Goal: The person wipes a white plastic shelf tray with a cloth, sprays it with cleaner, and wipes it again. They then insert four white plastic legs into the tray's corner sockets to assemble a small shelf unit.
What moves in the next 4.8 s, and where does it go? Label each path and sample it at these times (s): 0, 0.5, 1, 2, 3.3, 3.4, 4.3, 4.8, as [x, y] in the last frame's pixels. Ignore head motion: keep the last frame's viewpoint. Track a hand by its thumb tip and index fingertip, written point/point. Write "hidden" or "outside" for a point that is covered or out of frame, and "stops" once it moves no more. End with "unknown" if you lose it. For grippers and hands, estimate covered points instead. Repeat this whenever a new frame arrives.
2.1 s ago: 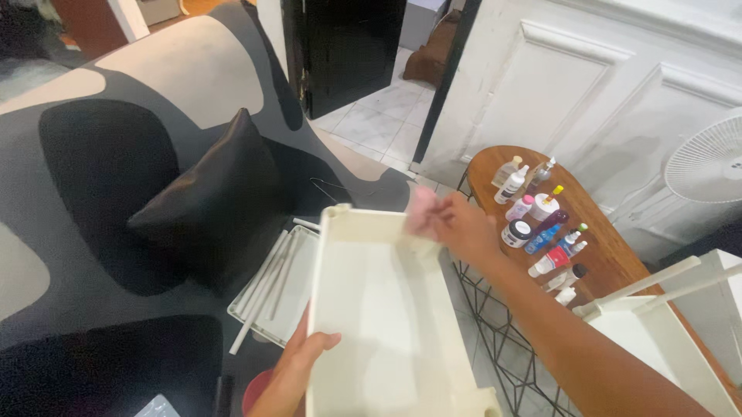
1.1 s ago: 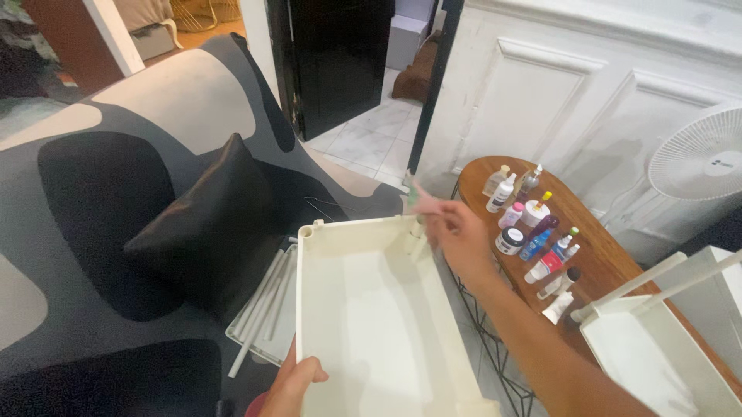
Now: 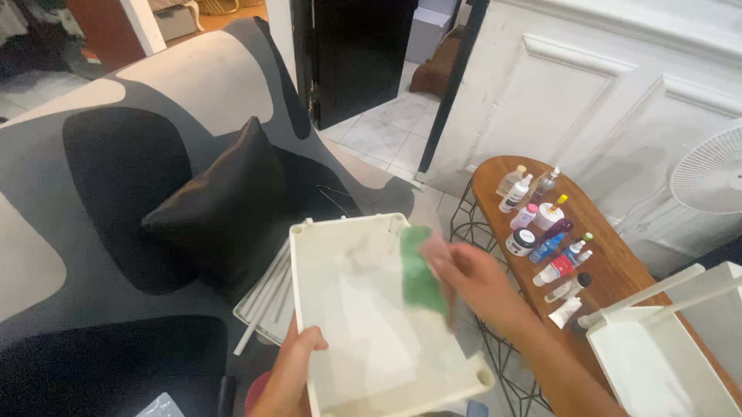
white plastic shelf tray: [377, 315] [351, 281] [383, 296] [364, 289] [376, 279] [379, 279] [365, 280] [365, 287]
pink and green cloth: [424, 269] [434, 338] [443, 239] [412, 350] [389, 296] [381, 294] [343, 367] [381, 363]
left hand: [322, 337]/[322, 300] [313, 303]/[293, 252] [334, 310]/[312, 265] [318, 309]/[309, 252] [328, 300]/[325, 248] [330, 298]/[331, 250] [315, 301]/[323, 272] [312, 302]/[341, 299]
right hand: [439, 264]/[431, 261] [429, 373]/[426, 359] [444, 256]/[440, 240] [421, 376]/[426, 379] [429, 255]/[411, 293] [405, 262]/[385, 288] [352, 370]/[340, 371] [389, 355]/[386, 378]

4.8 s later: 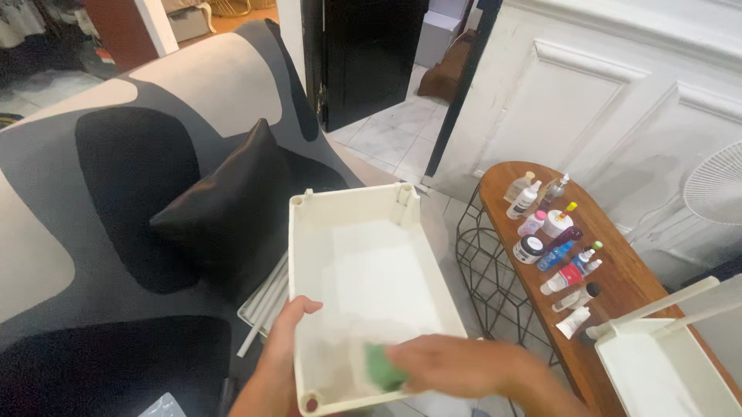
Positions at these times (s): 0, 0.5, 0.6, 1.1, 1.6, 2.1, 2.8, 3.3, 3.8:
white plastic shelf tray: [371, 290] [384, 295] [375, 296] [358, 288] [376, 294] [380, 293] [402, 301] [408, 318] [407, 308]
pink and green cloth: [385, 365] [328, 387] [329, 384] [316, 368] [359, 266] [395, 221] [369, 250] [350, 241] [360, 218]
left hand: [318, 302]/[346, 301] [329, 285]/[349, 297] [321, 284]/[332, 293] [303, 281]/[330, 283] [317, 277]/[346, 278] [319, 275]/[352, 279] [347, 282]/[355, 267] [341, 301]/[347, 292] [343, 293]/[353, 282]
right hand: [393, 358]/[389, 381] [341, 388]/[346, 409] [340, 386]/[339, 405] [346, 383]/[351, 389] [376, 231]/[363, 258] [415, 205]/[392, 211] [344, 285]/[349, 244] [349, 253]/[335, 250] [361, 223]/[346, 222]

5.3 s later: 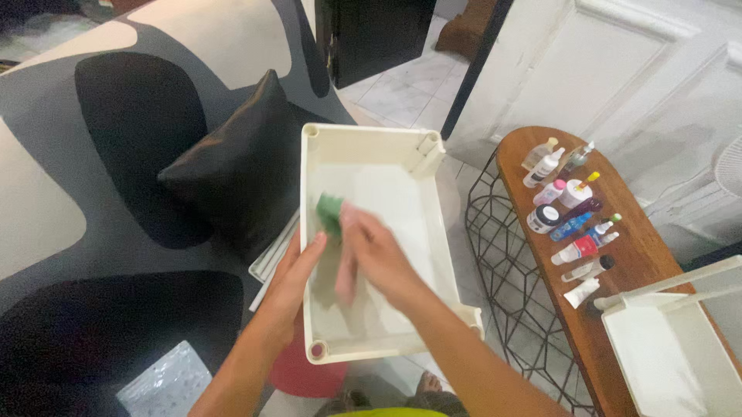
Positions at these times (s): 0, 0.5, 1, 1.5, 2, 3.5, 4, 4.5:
white plastic shelf tray: [380, 241] [418, 200] [455, 188] [435, 220] [346, 278] [587, 314] outside outside
pink and green cloth: [339, 237] [363, 226] [398, 269] [436, 314] [450, 204] hidden hidden hidden
left hand: [321, 237]/[316, 217] [355, 194]/[367, 184] [405, 200]/[403, 208] [383, 251]/[371, 224] [291, 304]/[287, 286] [552, 237]/[567, 190] [702, 283]/[715, 261] outside
right hand: [347, 220]/[337, 213] [364, 211]/[344, 210] [430, 245]/[428, 270] [447, 309]/[466, 324] [474, 187]/[459, 191] [679, 412]/outside outside outside

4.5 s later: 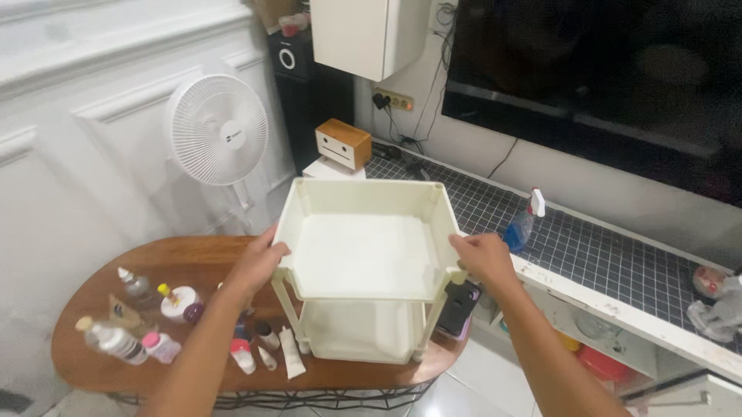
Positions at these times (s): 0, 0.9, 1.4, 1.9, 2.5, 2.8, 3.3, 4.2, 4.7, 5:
left hand: [285, 250]/[285, 221] [264, 250]/[272, 253] [270, 258]/[280, 266] [375, 281]/[376, 259] [441, 288]/[452, 263] [441, 285]/[451, 257] [442, 290]/[451, 259] [437, 275]/[440, 256] [438, 278]/[435, 265] [434, 224]/[425, 207]
right hand: [452, 237]/[457, 247] [453, 262]/[444, 276] [447, 277]/[436, 283] [439, 315]/[442, 302] [439, 307]/[441, 299] [439, 308]/[440, 301] [441, 305]/[441, 302] [452, 273]/[440, 290] [452, 273]/[440, 292] [473, 257]/[457, 262]

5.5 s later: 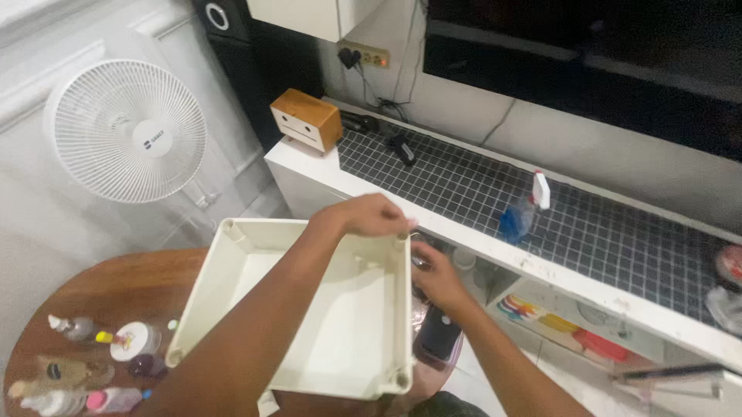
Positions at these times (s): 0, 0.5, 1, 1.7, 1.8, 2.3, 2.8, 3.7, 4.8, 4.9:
white plastic shelf tray: [301, 303] [301, 292] [301, 291] [294, 292] [296, 292] [288, 291] [292, 297] [250, 319] [269, 305] [269, 301]
left hand: [412, 224]/[400, 227] [402, 222]/[390, 229] [400, 219]/[395, 221] [381, 209]/[385, 203] [382, 208]/[385, 205] [376, 185]/[386, 179] [141, 376]/[128, 356] [155, 368]/[153, 348] [148, 333]/[172, 315] [153, 295]/[171, 281]
right hand: [403, 265]/[398, 245] [400, 250]/[394, 246] [409, 231]/[395, 239] [392, 224]/[388, 241] [394, 224]/[388, 239] [393, 223]/[384, 233] [291, 243]/[288, 234] [126, 361]/[130, 343] [143, 349]/[144, 330] [160, 341]/[163, 328]

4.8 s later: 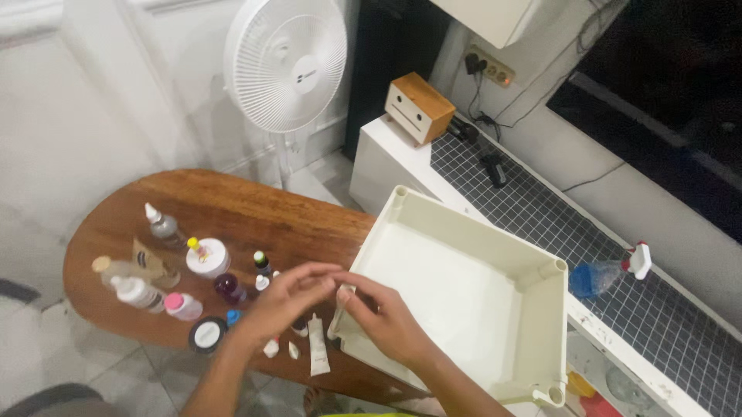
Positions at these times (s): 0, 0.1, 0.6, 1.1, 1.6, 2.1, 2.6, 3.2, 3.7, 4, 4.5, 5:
white plastic shelf tray: [454, 295] [458, 292] [451, 285] [450, 280] [452, 282] [460, 289] [466, 288] [463, 284] [475, 285] [475, 292] [457, 297] [457, 297]
left hand: [325, 279]/[337, 268] [324, 243]/[334, 235] [390, 200]/[397, 184] [388, 199]/[395, 186] [399, 178]/[404, 191] [402, 181]/[401, 193] [408, 179]/[402, 200] [405, 191]/[397, 195] [393, 231]/[384, 238] [393, 233]/[383, 234] [369, 291]/[370, 266] outside
right hand: [341, 297]/[332, 276] [350, 293]/[342, 280] [409, 180]/[405, 183] [406, 175]/[404, 191] [406, 177]/[404, 193] [418, 183]/[416, 187] [552, 244]/[555, 234] [552, 262]/[561, 247] [561, 270]/[573, 255] [556, 276]/[571, 260] [472, 299]/[482, 266] outside

